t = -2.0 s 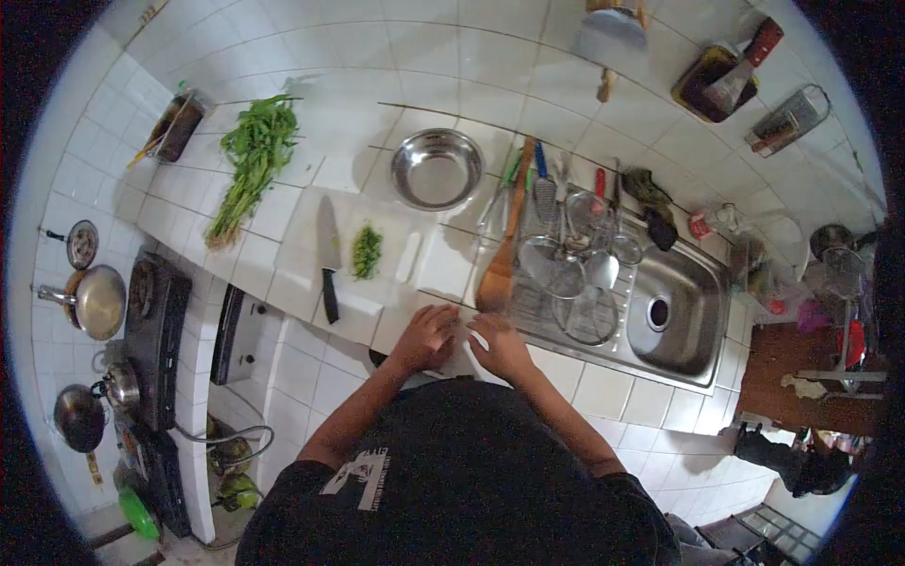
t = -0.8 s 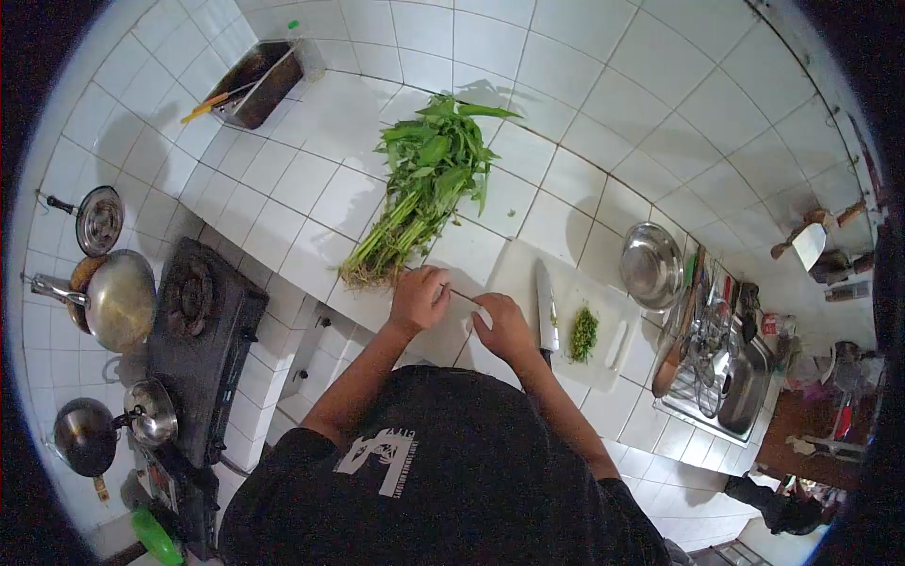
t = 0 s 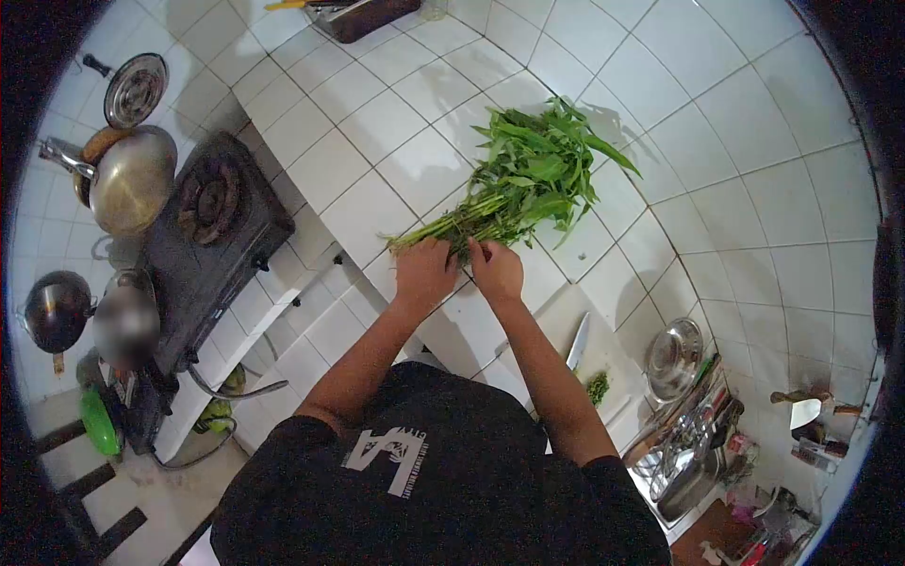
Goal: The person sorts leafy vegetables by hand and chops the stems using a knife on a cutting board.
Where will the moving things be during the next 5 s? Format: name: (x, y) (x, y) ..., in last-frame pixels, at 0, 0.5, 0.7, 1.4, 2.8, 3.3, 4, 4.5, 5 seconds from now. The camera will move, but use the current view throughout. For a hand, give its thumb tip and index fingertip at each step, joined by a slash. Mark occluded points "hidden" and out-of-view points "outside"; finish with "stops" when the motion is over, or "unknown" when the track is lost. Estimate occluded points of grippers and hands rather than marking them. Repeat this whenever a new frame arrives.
black-handled kitchen knife: (577, 348) (577, 348) (577, 348) (577, 348) (577, 348) (570, 369) (567, 371) (534, 323) (466, 299)
left hand: (453, 257)/(442, 252) (439, 242)/(434, 233) (421, 246)/(417, 235) (440, 238)/(437, 234) (456, 232)/(453, 229) (458, 256)/(461, 219) (450, 245)/(451, 215) (449, 252)/(460, 232) (447, 252)/(459, 233)
right hand: (471, 241)/(479, 255) (471, 246)/(481, 256) (448, 246)/(457, 253) (440, 251)/(450, 266) (505, 270)/(518, 262) (545, 403)/(565, 401) (537, 399)/(548, 400) (508, 349)/(499, 356) (460, 341)/(457, 344)

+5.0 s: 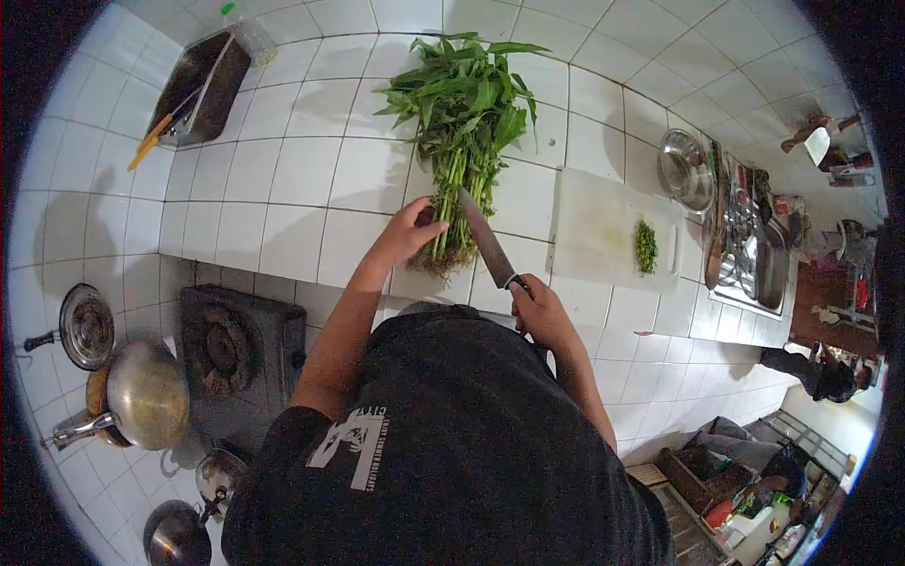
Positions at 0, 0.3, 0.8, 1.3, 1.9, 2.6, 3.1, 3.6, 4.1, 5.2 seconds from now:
bunch of leafy greens: (460, 141) (458, 144) (456, 147) (460, 147) (460, 147) (460, 146) (460, 142) (459, 139) (461, 133) (478, 140)
black-handled kitchen knife: (489, 249) (487, 250) (482, 253) (482, 254) (482, 255) (470, 246) (524, 244) (580, 216) (579, 224) (579, 224)
left hand: (444, 224)/(440, 201) (444, 226)/(439, 205) (445, 225)/(435, 191) (447, 228)/(438, 192) (442, 229)/(448, 212) (438, 229)/(437, 213) (437, 224)/(426, 217) (428, 196)/(422, 197) (464, 165)/(441, 159) (475, 135)/(461, 130)
right hand: (514, 285)/(512, 290) (509, 287)/(506, 294) (502, 289)/(501, 298) (500, 291)/(503, 295) (500, 288)/(500, 294) (479, 283)/(487, 290) (532, 291)/(534, 298) (574, 259)/(595, 251) (430, 240)/(457, 249) (504, 270)/(514, 277)

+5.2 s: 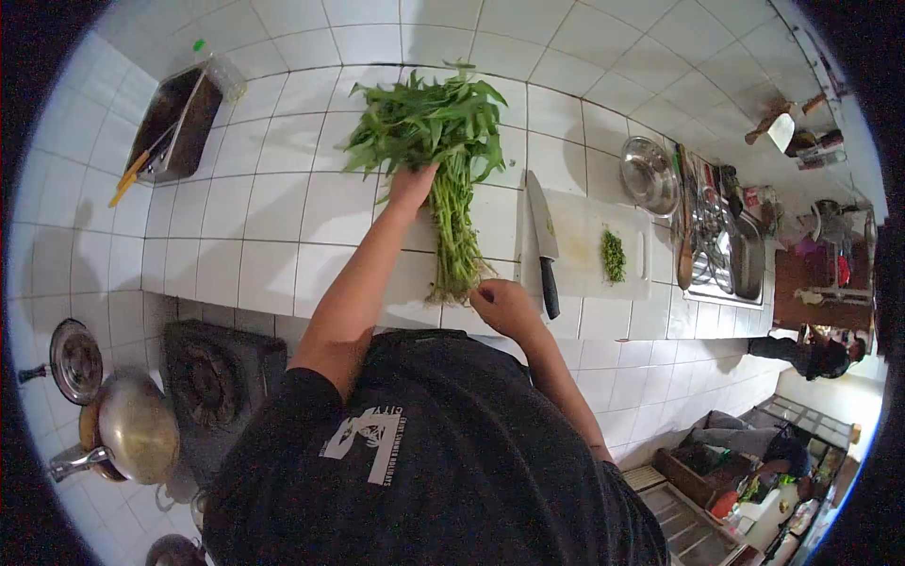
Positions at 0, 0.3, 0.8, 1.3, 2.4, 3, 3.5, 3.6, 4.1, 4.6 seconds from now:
bunch of leafy greens: (440, 167) (442, 163) (437, 167) (438, 169) (435, 168) (435, 170) (416, 172) stops
single green stalk: hidden hidden (446, 285) (486, 295) (526, 343) (642, 281) (583, 228) (573, 220) (519, 222) (513, 208)
left hand: (436, 162)/(423, 158) (449, 152)/(432, 152) (432, 149)/(421, 146) (427, 144)/(421, 139) (426, 151)/(413, 152) (471, 232)/(419, 204) (402, 239)/(378, 213) (386, 230)/(365, 207) (533, 207)/(533, 214) (509, 239)/(498, 230)
right hand: (470, 293)/(481, 298) (441, 281)/(457, 288) (443, 301)/(458, 305) (500, 340)/(514, 344) (575, 449)/(582, 454) (647, 413)/(644, 423) (580, 316)/(581, 329) (568, 309)/(569, 319) (518, 296)/(524, 295) (549, 298)/(560, 283)

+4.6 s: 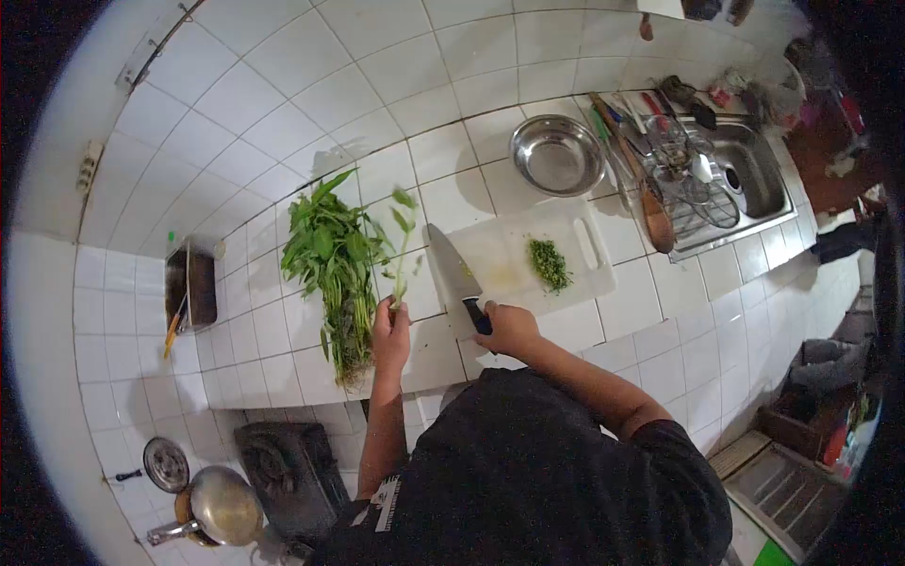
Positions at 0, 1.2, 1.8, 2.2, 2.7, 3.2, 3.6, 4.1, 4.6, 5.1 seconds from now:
black-handled kitchen knife: (460, 280) (490, 226) (510, 247) (498, 271) (491, 286) (504, 301) (501, 307) (499, 306) (500, 305) (510, 305)
single green stalk: (400, 276) (433, 276) (444, 294) (444, 291) (444, 286) (459, 289) (459, 292) (460, 293) (460, 292) (448, 293)
left hand: (403, 305)/(399, 299) (430, 299)/(440, 289) (442, 310)/(432, 306) (448, 291)/(439, 289) (451, 284)/(442, 284) (456, 275)/(450, 275) (455, 275)/(449, 275) (455, 274)/(448, 274) (456, 275)/(448, 275) (451, 284)/(441, 282)
right hand: (476, 337)/(491, 317) (510, 277)/(513, 283) (529, 295)/(534, 300) (525, 309)/(532, 305) (527, 324)/(528, 307) (537, 338)/(535, 313) (535, 343)/(531, 318) (532, 340)/(528, 319) (532, 334)/(526, 316) (539, 336)/(534, 317)

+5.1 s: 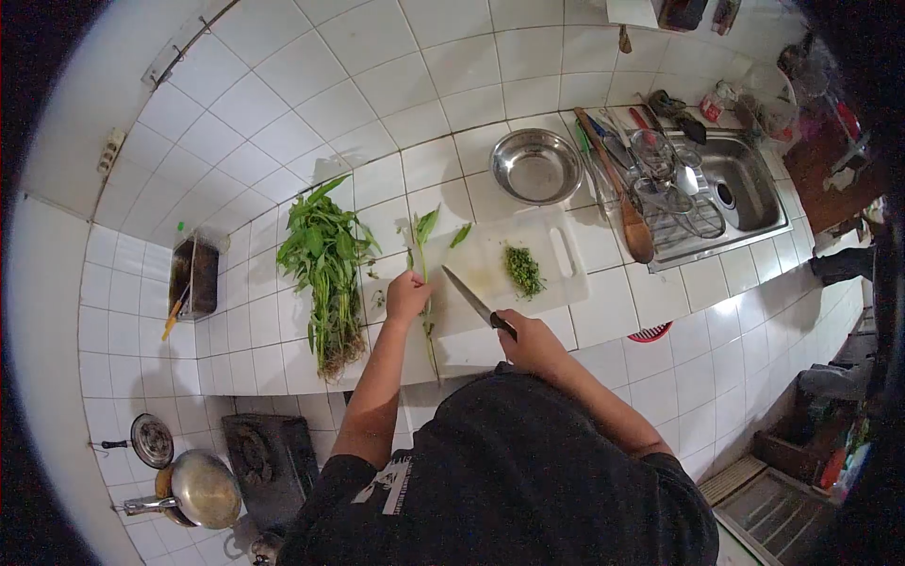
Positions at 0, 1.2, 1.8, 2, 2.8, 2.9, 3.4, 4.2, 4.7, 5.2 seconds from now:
black-handled kitchen knife: (478, 304) (457, 290) (461, 296) (463, 298) stops
left hand: (429, 286)/(420, 284) (423, 302)/(418, 299) (423, 293)/(418, 289) (428, 286)/(422, 280) (433, 282)/(426, 279) (434, 283)/(426, 280) (433, 284)/(429, 279) (433, 298)/(426, 285) (429, 305)/(426, 282) (436, 305)/(431, 282)
right hand: (502, 334)/(500, 316) (487, 321)/(487, 305) (492, 329)/(489, 306) stops

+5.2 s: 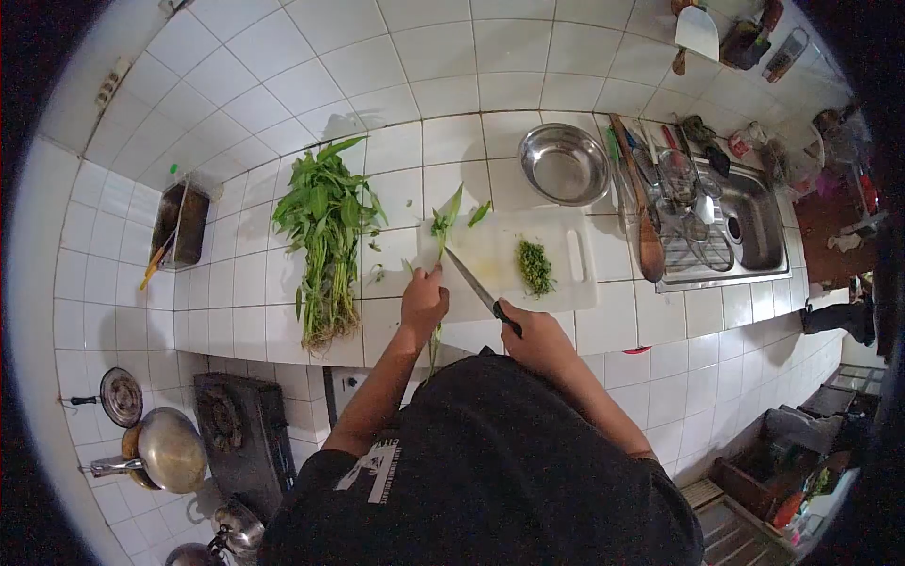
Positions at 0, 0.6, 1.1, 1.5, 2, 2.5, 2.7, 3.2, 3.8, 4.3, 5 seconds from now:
black-handled kitchen knife: (482, 291) (480, 283) (484, 268) (489, 259) (490, 222) (464, 196) (456, 195) (433, 179) (453, 179) (479, 252) (475, 275)
single green stalk: (436, 290) (431, 290) (422, 278) (420, 276) (390, 266) (387, 274) (389, 279) (423, 288) (440, 275) (443, 292) (440, 292)
cut green leaves: (479, 214) (479, 214) (479, 214) (479, 214) (482, 236) (477, 225) (474, 226) (466, 198) (467, 207) stops
left hand: (440, 290)/(438, 264) (432, 288)/(432, 268) (415, 292)/(425, 278) (417, 285)/(418, 275) (389, 277)/(386, 267) (386, 292)/(381, 283) (390, 297)/(384, 288) (415, 306)/(417, 293) (433, 286)/(444, 272) (431, 305)/(440, 294) (429, 304)/(439, 290)
right hand: (507, 327)/(502, 300) (510, 321)/(509, 297) (523, 302)/(522, 281) (519, 296)/(526, 285) (503, 270)/(516, 256) (481, 236)/(488, 218) (481, 233)/(485, 220) (478, 197)/(474, 184) (485, 210)/(491, 196) (513, 275)/(523, 280) (506, 295)/(514, 295)

